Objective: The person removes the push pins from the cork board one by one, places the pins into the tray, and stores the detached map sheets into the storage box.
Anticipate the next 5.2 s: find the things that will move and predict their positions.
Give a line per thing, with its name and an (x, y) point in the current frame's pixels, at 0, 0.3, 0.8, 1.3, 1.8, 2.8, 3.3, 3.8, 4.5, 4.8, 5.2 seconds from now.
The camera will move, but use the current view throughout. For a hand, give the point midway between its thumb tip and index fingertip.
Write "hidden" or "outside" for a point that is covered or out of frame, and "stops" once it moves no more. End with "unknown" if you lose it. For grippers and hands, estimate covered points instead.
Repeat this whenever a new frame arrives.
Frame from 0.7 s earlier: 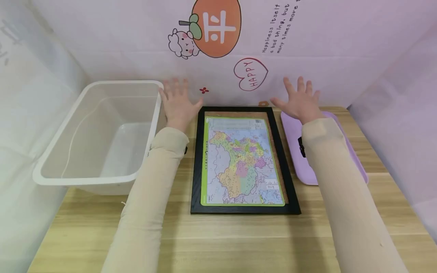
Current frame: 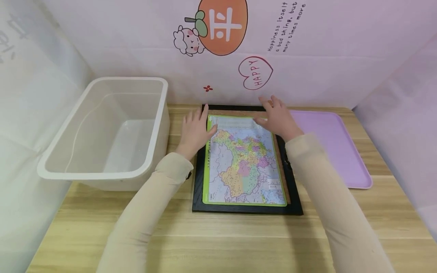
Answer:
left hand: (216, 114) (214, 130) (210, 144) stops
right hand: (262, 107) (249, 121) (231, 137) (221, 146) (214, 150) stops

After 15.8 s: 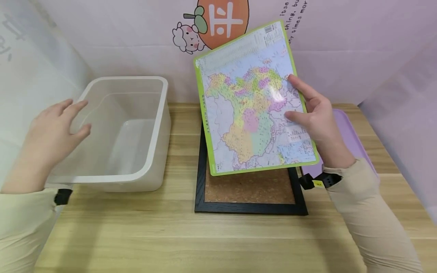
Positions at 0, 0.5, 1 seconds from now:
left hand: (93, 112) (124, 141) unknown

